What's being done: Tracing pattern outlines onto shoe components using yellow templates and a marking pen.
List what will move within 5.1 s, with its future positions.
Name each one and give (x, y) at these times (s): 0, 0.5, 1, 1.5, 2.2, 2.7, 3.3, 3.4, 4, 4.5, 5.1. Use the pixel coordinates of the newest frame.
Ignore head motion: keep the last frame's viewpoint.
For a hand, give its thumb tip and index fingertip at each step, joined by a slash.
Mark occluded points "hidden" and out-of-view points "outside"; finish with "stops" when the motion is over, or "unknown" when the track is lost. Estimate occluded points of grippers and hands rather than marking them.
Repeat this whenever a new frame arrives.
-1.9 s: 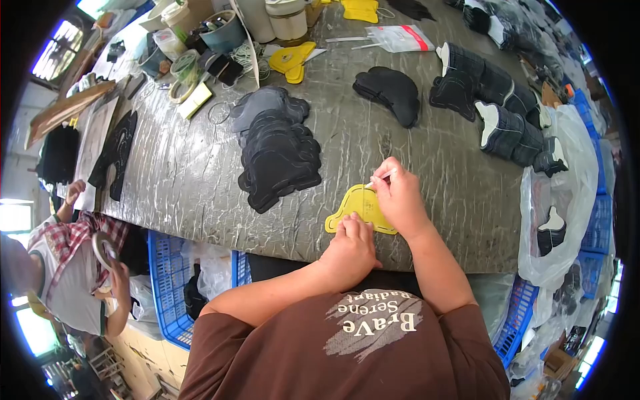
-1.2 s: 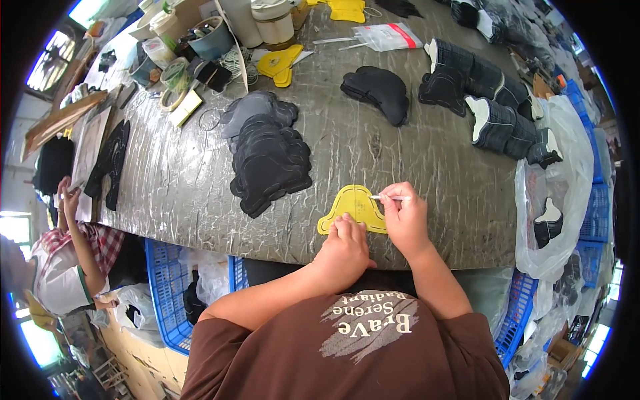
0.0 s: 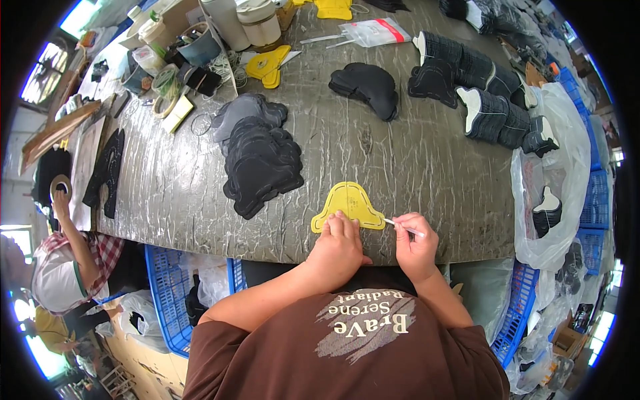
yellow slotted template: (350, 207) (357, 206) (358, 199) (358, 199) (350, 207) (350, 207) (352, 207) (352, 207) (354, 207) (304, 196) (256, 183)
white marking pen: (402, 226) (398, 229) (340, 226) (342, 225) (371, 214) (373, 214) (379, 216) (379, 217) (402, 215) (394, 65) (380, 134)
stack of black shoe pieces: (367, 87) (367, 87) (367, 87) (367, 87) (367, 87) (367, 87) (367, 87) (367, 87) (367, 87) (369, 90) (351, 121)
right hand: (395, 226)/(401, 226) (392, 228)/(398, 230) (331, 229)/(337, 225) (334, 229)/(341, 226) (357, 217)/(363, 215) (360, 216)/(368, 215) (369, 216)/(373, 216) (371, 217)/(374, 217) (399, 212)/(401, 210) (377, 71)/(391, 62) (368, 151)/(379, 127)

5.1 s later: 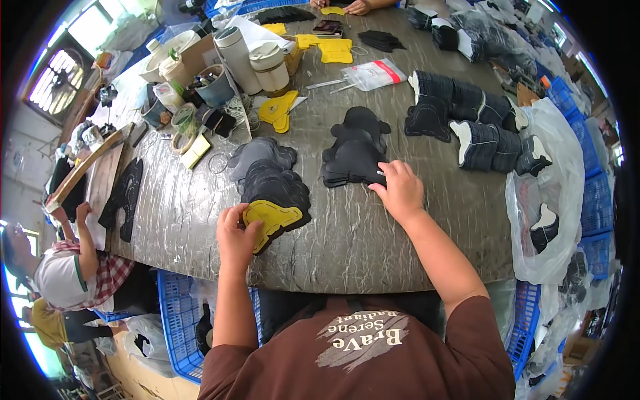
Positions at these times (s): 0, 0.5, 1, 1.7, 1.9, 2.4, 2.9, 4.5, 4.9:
yellow slotted template: (268, 220) (257, 218) (242, 232) (355, 242) (354, 243) (355, 243) (355, 242) (347, 243) (347, 243)
white marking pen: (381, 173) (374, 168) (375, 245) (382, 261) (381, 262) (382, 262) (382, 262) (356, 228) (356, 226)
black shoe piece: hidden (353, 157) (351, 227) (354, 259) hidden hidden hidden hidden hidden
left hand: (255, 224)/(246, 207) (241, 222)/(232, 209) (223, 236)/(215, 223) (331, 269)/(330, 252) (332, 269)/(332, 257) (334, 267)/(335, 257) (350, 278)/(355, 259) (372, 296)/(359, 260) (372, 296)/(361, 256)
right hand: (371, 189)/(379, 166) (374, 166)/(380, 169) (377, 242)/(379, 237) (375, 265)/(381, 248) (376, 266)/(381, 249) (377, 266)/(381, 249) (377, 265)/(381, 249) (349, 234)/(351, 233) (348, 229)/(351, 228)

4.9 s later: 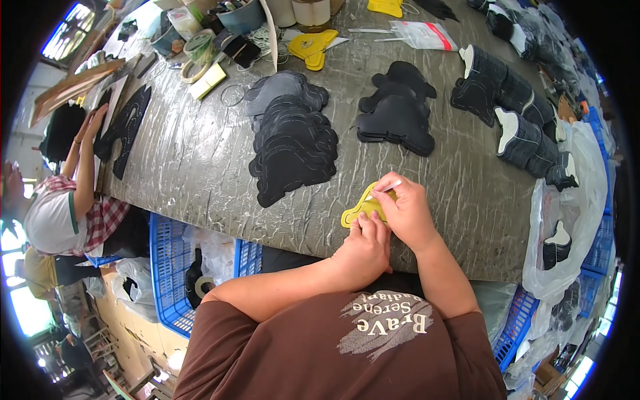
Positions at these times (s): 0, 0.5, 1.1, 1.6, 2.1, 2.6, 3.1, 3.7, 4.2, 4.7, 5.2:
yellow slotted template: (367, 206) (375, 206) (377, 206) (377, 205) (378, 206) (376, 207) (377, 207) (385, 208) (390, 205) (386, 206) (381, 206)
white marking pen: (384, 190) (397, 178) (406, 179) (410, 182) (421, 203) (428, 229) (425, 245) (388, 235) (366, 226) (381, 225) (405, 220)
left hand: (383, 268)/(380, 223) (383, 269)/(382, 224) (383, 269)/(382, 226) (383, 269)/(382, 225) (382, 269)/(381, 225) (380, 270)/(379, 226) (381, 264)/(378, 226) (368, 210)/(372, 199) (370, 210)/(373, 199) unknown
right hand: (375, 192)/(378, 191) (385, 179)/(387, 180) (395, 178)/(399, 179) (402, 180)/(404, 182) (411, 201)/(414, 201) (416, 225)/(420, 226) (417, 238)/(419, 240) (377, 234)/(381, 230) (359, 226)/(360, 224) (374, 224)/(379, 223) (390, 220)/(395, 219)

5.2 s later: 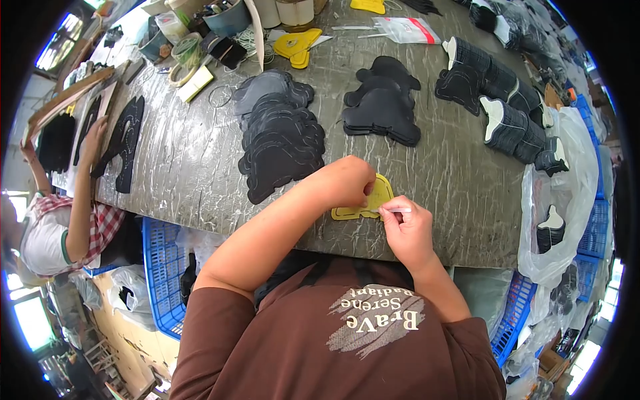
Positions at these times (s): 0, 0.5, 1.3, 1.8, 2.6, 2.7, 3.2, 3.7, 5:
yellow slotted template: (371, 199) (372, 200) (375, 201) (298, 161) (203, 149) (205, 151) (367, 197) stops
white marking pen: (395, 210) (397, 212) (430, 213) (405, 122) (399, 127) (404, 138) (394, 208) stops
black shoe piece: hidden hidden hidden (311, 178) (278, 168) stops
black shoe piece: hidden hidden hidden hidden (373, 119) (379, 129) (369, 219) hidden hidden
left hand: (358, 204)/(362, 192) (358, 204)/(361, 193) (358, 202)/(363, 181) (282, 162)/(274, 153) (182, 155)/(187, 152) (182, 156)/(187, 152) (356, 190)/(350, 167) (344, 225)/(346, 211) (361, 241)/(369, 215)
right hand: (381, 211)/(386, 210) (384, 213)/(389, 213) (422, 207)/(423, 207) (398, 142)/(408, 126) (399, 134)/(407, 128) (400, 151)/(403, 149) (380, 230)/(396, 202) (385, 228)/(395, 210) (388, 224)/(395, 210)

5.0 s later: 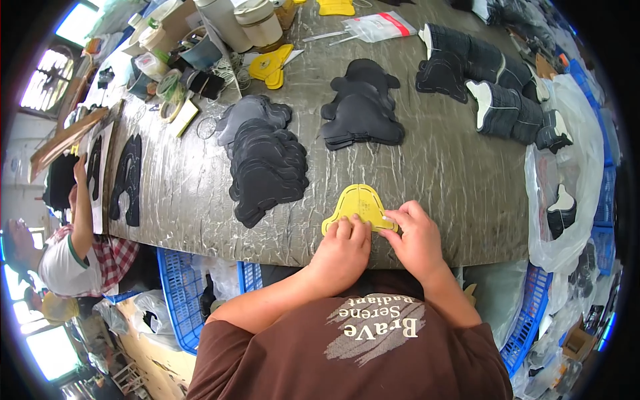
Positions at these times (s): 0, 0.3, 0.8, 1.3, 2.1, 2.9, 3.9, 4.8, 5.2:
yellow slotted template: (359, 207) (357, 207) (349, 204) (350, 208) (361, 207) (362, 207) (361, 208) (371, 204) (373, 204)
white marking pen: (388, 218) (381, 199) (352, 208) (356, 193) (376, 176) (397, 193) (413, 235) (349, 230) (346, 233)
left hand: (359, 251)/(364, 224) (374, 267)/(362, 229) (376, 269)/(363, 232) (377, 266)/(363, 231) (377, 268)/(364, 226) (376, 267)/(365, 226) (375, 267)/(364, 227) (352, 214)/(356, 201) (351, 214)/(356, 200)
right hand: (384, 230)/(389, 216) (368, 201)/(373, 201) (346, 213)/(349, 211) (350, 194)/(357, 192) (370, 176)/(375, 176) (389, 194)/(393, 193) (405, 233)/(409, 233) (344, 234)/(345, 231) (341, 235)/(344, 234)

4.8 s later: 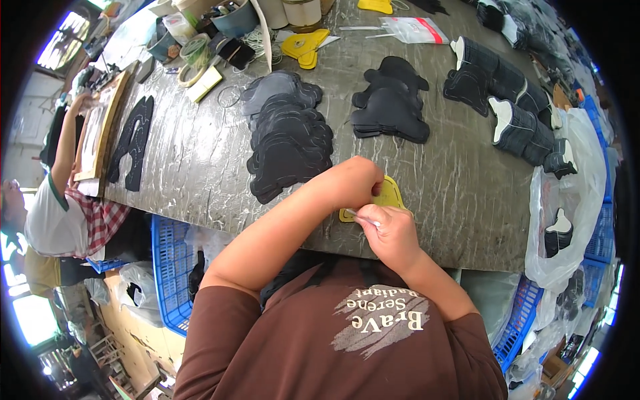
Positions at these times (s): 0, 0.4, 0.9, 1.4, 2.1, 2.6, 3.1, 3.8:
yellow slotted template: (386, 197) (387, 198) (379, 199) (377, 201) (379, 201) (382, 202) (335, 170) (195, 142)
white marking pen: (365, 218) (362, 221) (383, 217) (401, 212) (410, 219) (433, 217) (415, 123) (412, 120)
black shoe piece: hidden hidden hidden hidden hidden hidden (345, 185) (280, 168)
left hand: (366, 204)/(371, 192) (365, 204)/(371, 191) (366, 204)/(369, 192) (363, 204)/(368, 193) (364, 202)/(368, 193) (364, 203)/(369, 190) (314, 172)/(305, 161) (177, 157)/(183, 154)
right hand: (359, 222)/(362, 219) (356, 222)/(360, 222) (377, 216)/(384, 215) (389, 213)/(395, 211) (402, 218)/(407, 218) (426, 214)/(432, 215) (409, 139)/(416, 122) (409, 138)/(417, 123)

